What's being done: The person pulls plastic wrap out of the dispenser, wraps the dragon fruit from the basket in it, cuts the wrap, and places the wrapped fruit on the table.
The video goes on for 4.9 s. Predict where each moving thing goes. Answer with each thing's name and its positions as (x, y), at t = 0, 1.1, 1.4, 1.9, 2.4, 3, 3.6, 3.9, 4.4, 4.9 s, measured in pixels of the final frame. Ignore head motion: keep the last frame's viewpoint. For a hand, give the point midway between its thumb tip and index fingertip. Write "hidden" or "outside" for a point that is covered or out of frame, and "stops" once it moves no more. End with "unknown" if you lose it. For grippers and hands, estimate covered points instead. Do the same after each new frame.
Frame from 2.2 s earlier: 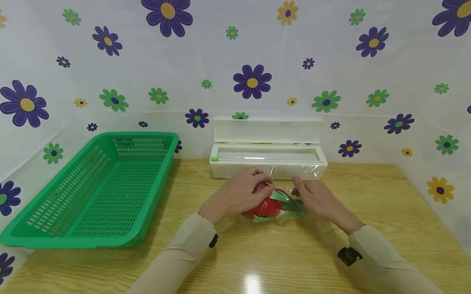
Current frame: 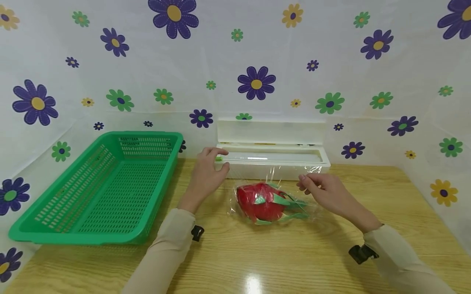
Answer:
green slide cutter tab: (219, 159) (219, 159) (219, 159) (219, 159) (219, 159) (219, 158) (223, 158) (231, 158) (232, 158) (236, 159)
left hand: (222, 158) (214, 161) stops
right hand: (288, 179) (254, 163) (241, 157) (222, 157) (217, 159) (216, 160) (220, 159) (226, 160) (222, 160) (227, 160)

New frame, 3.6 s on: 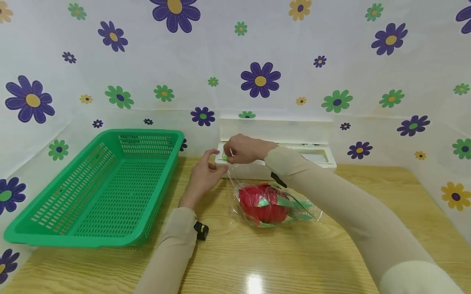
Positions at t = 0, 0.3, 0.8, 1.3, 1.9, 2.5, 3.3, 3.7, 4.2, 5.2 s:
green slide cutter tab: (225, 158) (233, 158) (234, 157) (238, 159) (240, 159) (241, 160) (244, 159) (244, 159) (244, 160) (250, 160)
right hand: (222, 159) (228, 160) (224, 159) (229, 159) (230, 160) (231, 160) (235, 161) (234, 160) (234, 161) (241, 161)

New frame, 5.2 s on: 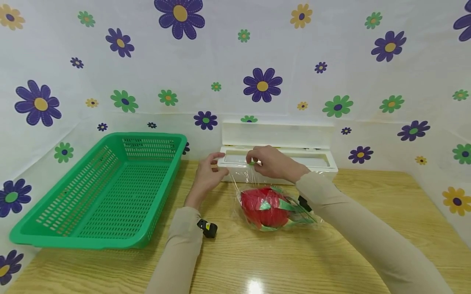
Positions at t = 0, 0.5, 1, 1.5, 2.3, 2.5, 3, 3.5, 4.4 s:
green slide cutter tab: (252, 163) (252, 163) (253, 164) (253, 164) (263, 164) (266, 164) (271, 165) stops
left hand: (219, 162) (223, 164) (229, 163) stops
right hand: (243, 165) (243, 165) (243, 164) (243, 164) (253, 165) (256, 165) (260, 166) stops

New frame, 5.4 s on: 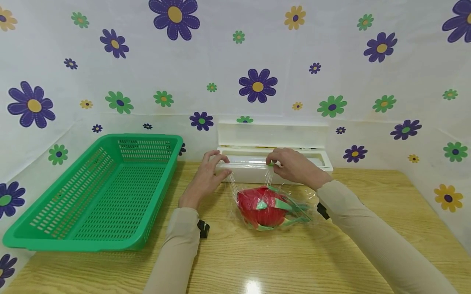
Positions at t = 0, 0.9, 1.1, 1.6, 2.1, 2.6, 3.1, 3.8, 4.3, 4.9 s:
green slide cutter tab: (272, 165) (275, 164) (276, 164) (277, 164) (277, 164) (278, 165) (281, 164) (283, 165) stops
right hand: (260, 166) (265, 166) (265, 166) (265, 166) (266, 166) (266, 166) (269, 166) (271, 166) stops

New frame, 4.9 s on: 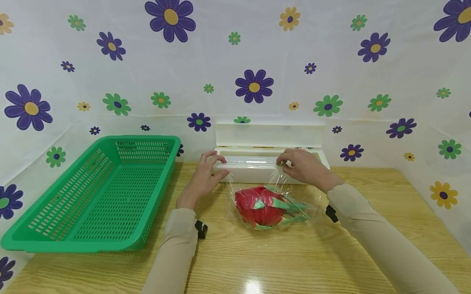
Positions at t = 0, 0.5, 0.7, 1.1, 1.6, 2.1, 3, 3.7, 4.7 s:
green slide cutter tab: (282, 164) (284, 164) (284, 164) (286, 164) (287, 165) (290, 165) (292, 165) (295, 166) (298, 165)
right hand: (271, 165) (272, 165) (273, 165) (274, 166) (276, 165) (277, 165) (280, 165) (283, 165) (286, 165)

